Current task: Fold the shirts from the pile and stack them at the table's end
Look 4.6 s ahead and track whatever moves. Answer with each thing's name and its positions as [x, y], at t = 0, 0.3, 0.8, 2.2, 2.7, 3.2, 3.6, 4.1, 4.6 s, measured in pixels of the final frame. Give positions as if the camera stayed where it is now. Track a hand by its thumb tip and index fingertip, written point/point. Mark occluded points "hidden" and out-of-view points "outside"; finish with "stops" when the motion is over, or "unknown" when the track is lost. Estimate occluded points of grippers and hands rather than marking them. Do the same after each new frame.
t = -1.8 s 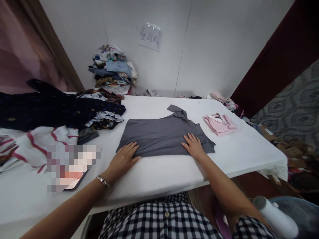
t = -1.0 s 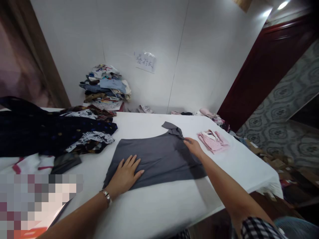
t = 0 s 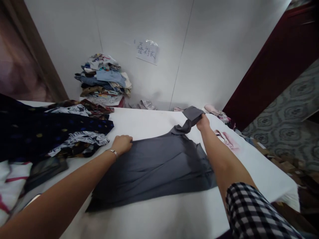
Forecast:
gray long-sleeved shirt: [156, 167] [158, 168] [162, 177] [160, 173] [163, 172] [161, 171] [169, 172] stops
left hand: [131, 143]/[131, 143] [128, 148]/[130, 148] [124, 166]/[128, 168] [144, 166]/[144, 164] [131, 159]/[131, 157] unknown
right hand: [200, 112]/[197, 111] [233, 109]/[233, 106] [280, 126]/[298, 123] [186, 147]/[179, 141] [198, 150]/[193, 149] [191, 148]/[194, 149] [193, 146]/[194, 145] [197, 144]/[197, 143] [198, 144]/[197, 141]

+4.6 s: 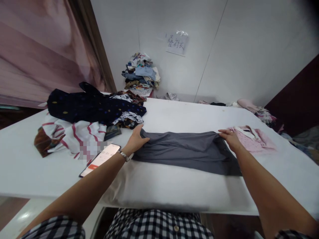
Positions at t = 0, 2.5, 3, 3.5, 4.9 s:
gray long-sleeved shirt: [184, 150] [179, 148] stops
left hand: [148, 137]/[144, 125] [150, 131]/[148, 134] [152, 132]/[150, 135] [151, 134]/[151, 135] [156, 141]/[154, 138]
right hand: [219, 134]/[218, 131] [221, 130]/[220, 131] [217, 137]/[216, 137] [217, 135]/[216, 136] [213, 140]/[214, 134]

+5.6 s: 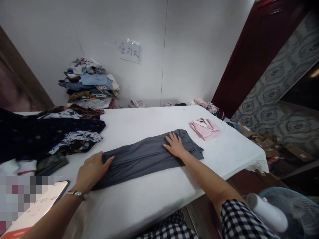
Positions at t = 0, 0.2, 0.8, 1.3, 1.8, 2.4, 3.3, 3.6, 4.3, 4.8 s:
gray long-sleeved shirt: [150, 157] [149, 157] [152, 156] [158, 154] [169, 152] [172, 149] [163, 152] [165, 152] [159, 154] [162, 153]
left hand: [113, 156]/[105, 155] [113, 156]/[104, 160] [115, 155]/[110, 159] [113, 157]/[108, 157] [156, 133]/[152, 132] [148, 148]/[144, 149] [134, 150]/[132, 152] [137, 151]/[133, 150] [147, 137]/[146, 134] [148, 149]/[145, 149]
right hand: [164, 145]/[166, 138] [165, 146]/[167, 139] [147, 157]/[148, 147] [140, 163]/[140, 153] [170, 135]/[165, 134] [157, 148]/[154, 142] [146, 170]/[141, 167] [144, 159]/[149, 148] [161, 141]/[152, 139] [167, 147]/[169, 140]

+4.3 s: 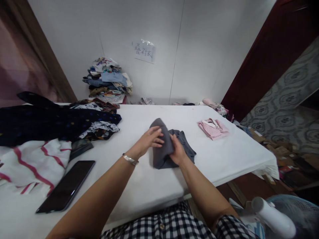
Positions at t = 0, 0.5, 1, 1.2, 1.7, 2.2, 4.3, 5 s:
gray long-sleeved shirt: [169, 146] [172, 147] [174, 147] [175, 147] [173, 146] [168, 149] [176, 145] [215, 119]
left hand: [160, 130]/[159, 128] [159, 142]/[156, 142] [164, 143]/[158, 142] [165, 144]/[159, 143] [164, 142]/[163, 140] [155, 144]/[156, 144] [155, 142]/[151, 146] [152, 144]/[149, 147]
right hand: [172, 134]/[164, 133] [176, 142]/[178, 136] [185, 146]/[186, 138] [186, 148]/[186, 141] [181, 145]/[184, 141] [178, 143]/[176, 147] [179, 135]/[176, 135] [222, 121]/[223, 120]

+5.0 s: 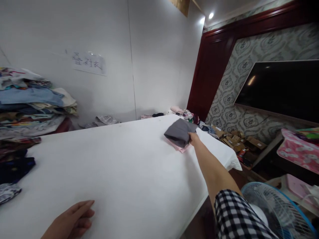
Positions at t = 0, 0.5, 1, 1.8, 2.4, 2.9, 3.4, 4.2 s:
gray long-sleeved shirt: [180, 131] [180, 136] [178, 137] [182, 141] stops
navy shirt with colored dots: [14, 169] [14, 169] [14, 169] [14, 169] [14, 169] outside outside [107, 172]
right hand: [187, 131]/[188, 129] [186, 138]/[186, 137] [186, 137]/[188, 132] [133, 185]/[128, 177] [97, 216]/[94, 210] [99, 215]/[93, 211] [94, 214]/[91, 208] [125, 172]/[119, 175]

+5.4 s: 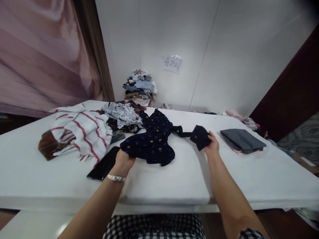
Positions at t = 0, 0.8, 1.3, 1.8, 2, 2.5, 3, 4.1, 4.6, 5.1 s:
navy shirt with colored dots: [155, 139] [168, 148] [178, 147] [181, 149] [182, 152] [181, 153] [184, 145] [196, 97] [186, 97] [192, 135]
right hand: [207, 137]/[209, 132] [175, 143]/[174, 138] [201, 139]/[196, 136] [186, 126]/[184, 124] [176, 124]/[176, 120] [174, 132]/[166, 127] [200, 109]/[199, 108] [298, 37]/[299, 43] [273, 76]/[267, 80] [226, 131]/[226, 130]

